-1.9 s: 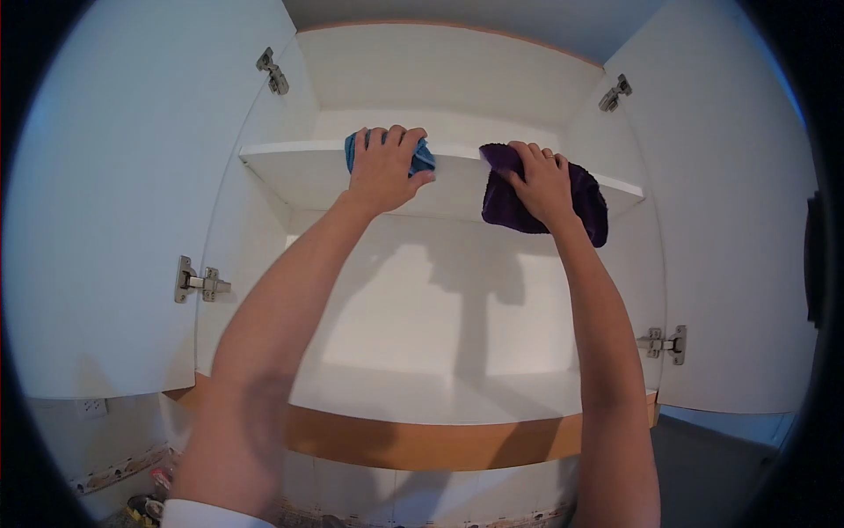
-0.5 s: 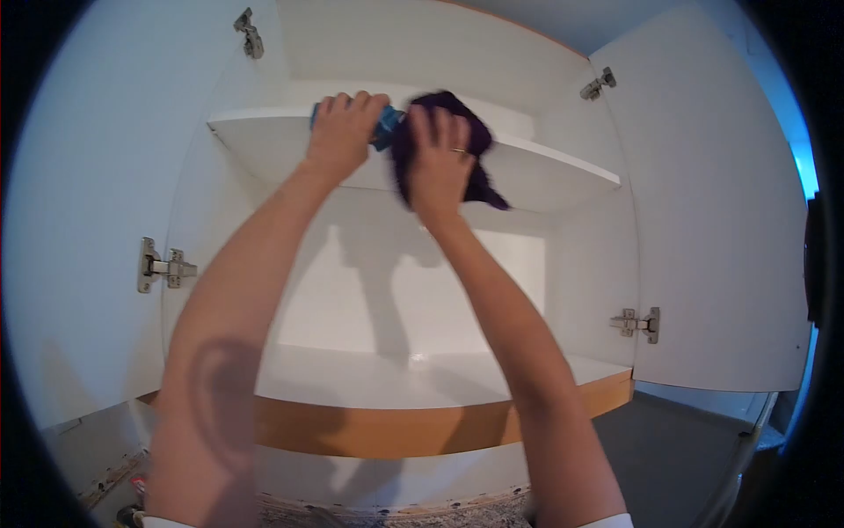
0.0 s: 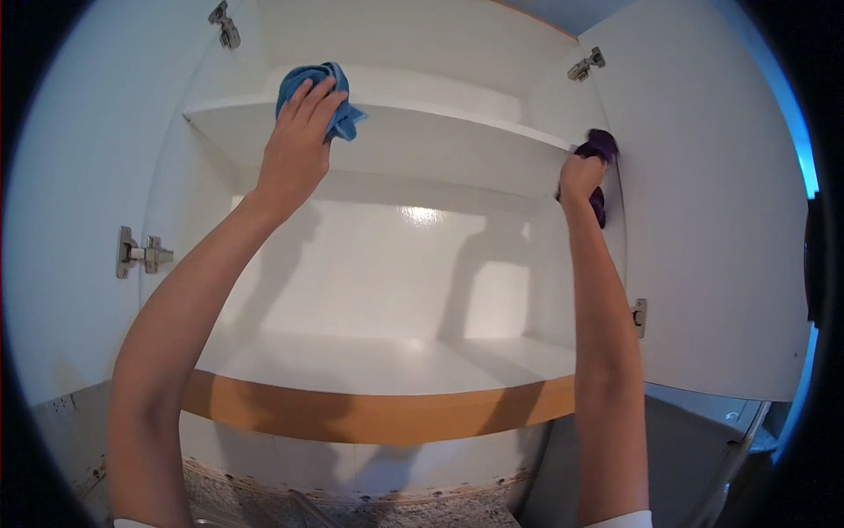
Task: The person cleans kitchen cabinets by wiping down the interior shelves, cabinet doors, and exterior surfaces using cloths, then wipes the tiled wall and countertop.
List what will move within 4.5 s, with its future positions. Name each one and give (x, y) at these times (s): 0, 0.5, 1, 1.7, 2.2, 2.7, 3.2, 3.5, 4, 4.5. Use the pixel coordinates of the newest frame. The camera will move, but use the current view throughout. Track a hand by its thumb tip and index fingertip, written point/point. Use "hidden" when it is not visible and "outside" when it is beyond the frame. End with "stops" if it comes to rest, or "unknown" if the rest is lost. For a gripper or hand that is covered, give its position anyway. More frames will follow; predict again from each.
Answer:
blue cloth: (320, 99) (294, 144) (268, 325) (265, 355) (267, 348) (202, 349) (199, 350) (197, 350) (199, 348) (228, 329)
dark purple cloth: (593, 172) (413, 125) (354, 142) (187, 191) (153, 203) (396, 259) (360, 235) (384, 217) (396, 262) (372, 347)
left hand: (319, 130)/(343, 88) (289, 183)/(326, 140) (255, 321)/(263, 293) (269, 352)/(256, 347) (265, 349)/(249, 349) (203, 356)/(196, 345) (201, 360)/(192, 348) (205, 358)/(190, 354) (201, 359)/(192, 347) (237, 319)/(230, 319)
right hand: (577, 153)/(595, 137) (421, 137)/(407, 96) (367, 141)/(347, 115) (184, 188)/(189, 143) (173, 206)/(155, 175) (373, 254)/(379, 253) (347, 251)/(350, 217) (354, 219)/(372, 206) (390, 260)/(374, 230) (384, 347)/(366, 336)

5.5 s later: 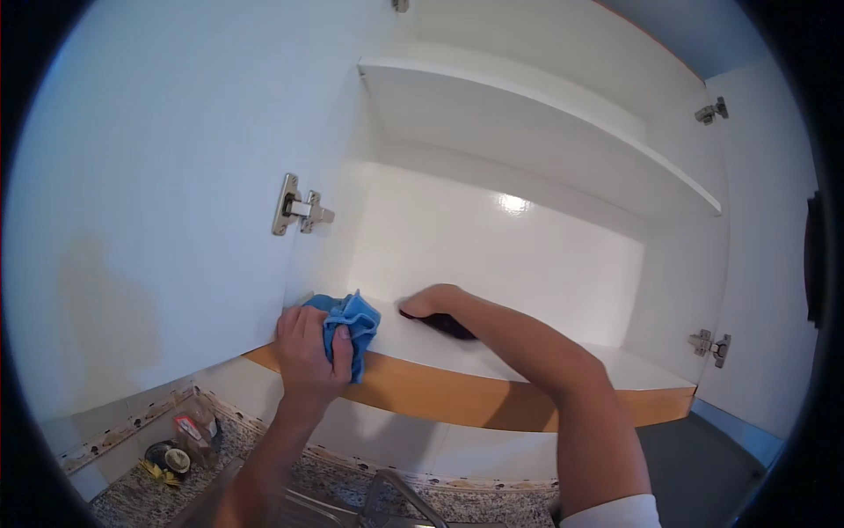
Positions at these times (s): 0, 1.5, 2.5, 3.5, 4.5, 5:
blue cloth: (347, 327) (336, 443) (561, 389) (548, 383) stops
dark purple cloth: (443, 323) outside outside (626, 385) (636, 396) (636, 396)
left hand: (338, 325)/(325, 315) (280, 424)/(304, 406) (532, 372)/(554, 363) (509, 377)/(530, 370) (514, 369)/(529, 363) (528, 376)/(530, 360)
right hand: (396, 307)/(408, 308) outside outside (642, 373)/(638, 364) (566, 412)/(573, 410) outside

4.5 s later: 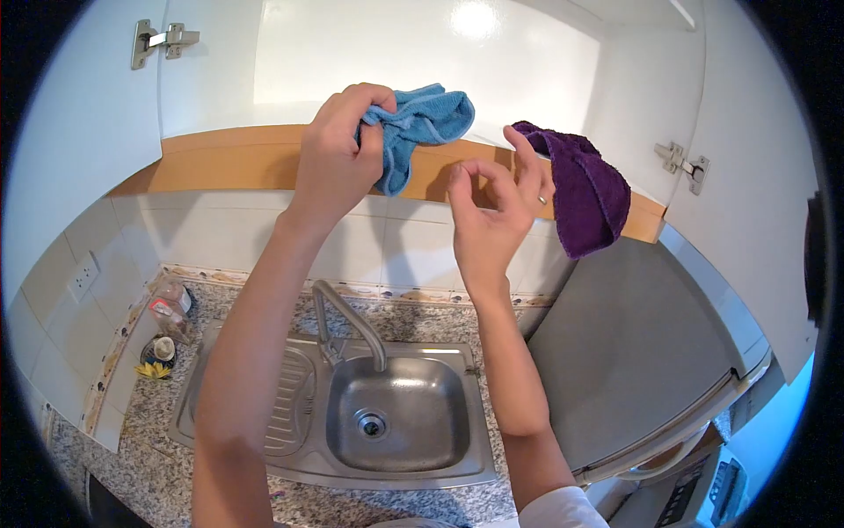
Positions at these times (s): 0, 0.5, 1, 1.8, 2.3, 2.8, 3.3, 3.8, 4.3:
blue cloth: (417, 127) (418, 127) (359, 113) (291, 103) (301, 108) (293, 106) (299, 108) (239, 109) (217, 120)
dark purple cloth: (583, 189) (583, 189) (583, 189) (583, 189) (572, 190) (396, 149) (510, 135) (351, 107) (358, 109)
left hand: (368, 111)/(386, 101) (389, 118)/(389, 99) (328, 107)/(327, 87) (285, 96)/(293, 86) (290, 87)/(313, 75) (266, 91)/(270, 87) (274, 101)/(277, 95) (202, 112)/(210, 107) (180, 141)/(185, 136)
right hand: (460, 172)/(467, 169) (453, 426)/(450, 408) (523, 343)/(492, 338) (532, 329)/(463, 342) (570, 140)/(564, 136) (412, 129)/(408, 116) (485, 120)/(495, 130) (341, 102)/(331, 105) (334, 103)/(316, 94)

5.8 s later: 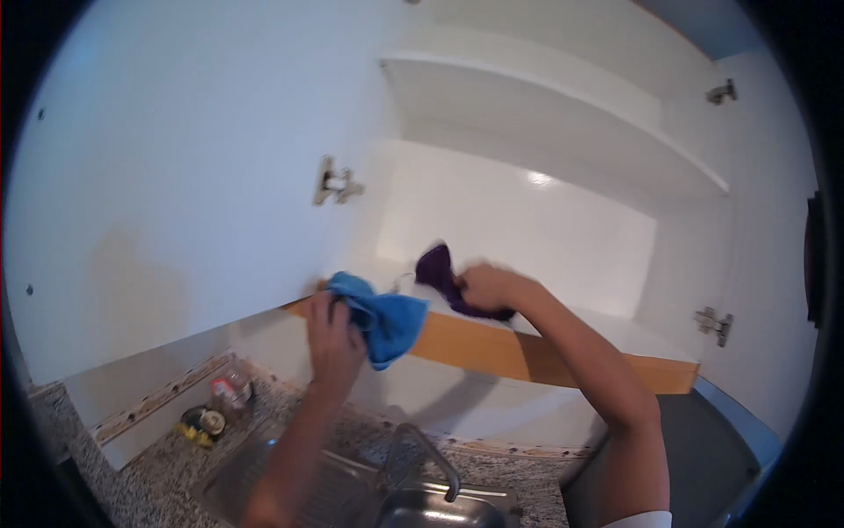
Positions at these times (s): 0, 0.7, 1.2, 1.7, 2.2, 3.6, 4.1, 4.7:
blue cloth: (378, 319) (396, 294) (396, 287) (387, 286) (402, 292) stops
dark purple cloth: (455, 282) (473, 308) (634, 315) (642, 304) (646, 296) (638, 325) (675, 362) (619, 401)
left hand: (349, 319)/(348, 295) (387, 286)/(384, 283) (379, 285)/(370, 279) (367, 280)/(358, 274) (384, 284)/(374, 281) stops
right hand: (468, 291)/(458, 288) (473, 302)/(459, 305) (644, 321)/(641, 309) (650, 302)/(651, 285) (643, 292)/(643, 280) (639, 312)/(637, 306) (692, 338)/(678, 333) (597, 385)/(596, 368)

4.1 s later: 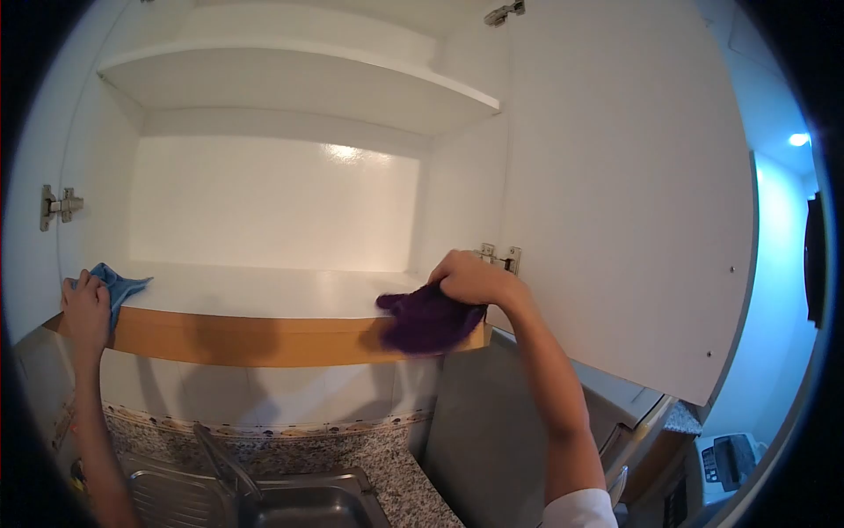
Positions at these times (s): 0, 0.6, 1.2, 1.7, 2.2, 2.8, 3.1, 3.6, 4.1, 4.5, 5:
blue cloth: (116, 289) (116, 290) (114, 289) (103, 292) (100, 291) (186, 488) outside hidden hidden hidden hidden
dark purple cloth: (429, 318) (318, 380) (340, 312) (338, 256) (212, 275) outside outside outside outside stops
left hand: (97, 286)/(94, 287) (95, 286)/(93, 284) (97, 289)/(95, 287) (92, 290)/(90, 287) (90, 292)/(87, 286) (158, 476)/(159, 465) outside unknown
right hand: (449, 284)/(431, 281) (289, 362)/(268, 343) (280, 271)/(306, 289) (343, 238)/(350, 211) (188, 277)/(205, 274) outside outside outside outside outside outside

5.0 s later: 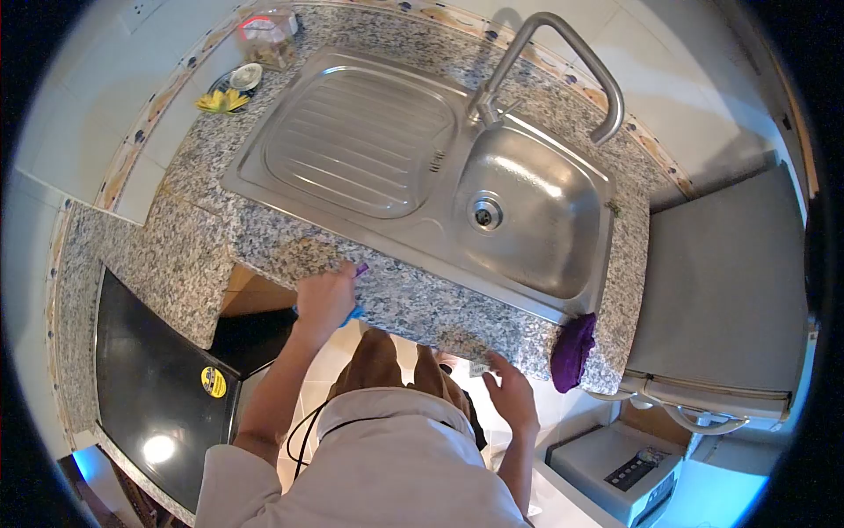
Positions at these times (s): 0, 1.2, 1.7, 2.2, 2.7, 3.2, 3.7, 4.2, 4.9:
blue cloth: (348, 314) (309, 313) (397, 286) (696, 181) hidden hidden hidden hidden hidden
left hand: (350, 280)/(345, 273) (306, 268)/(302, 262) unknown
right hand: (486, 372)/(495, 350) (426, 366)/(426, 354) unknown

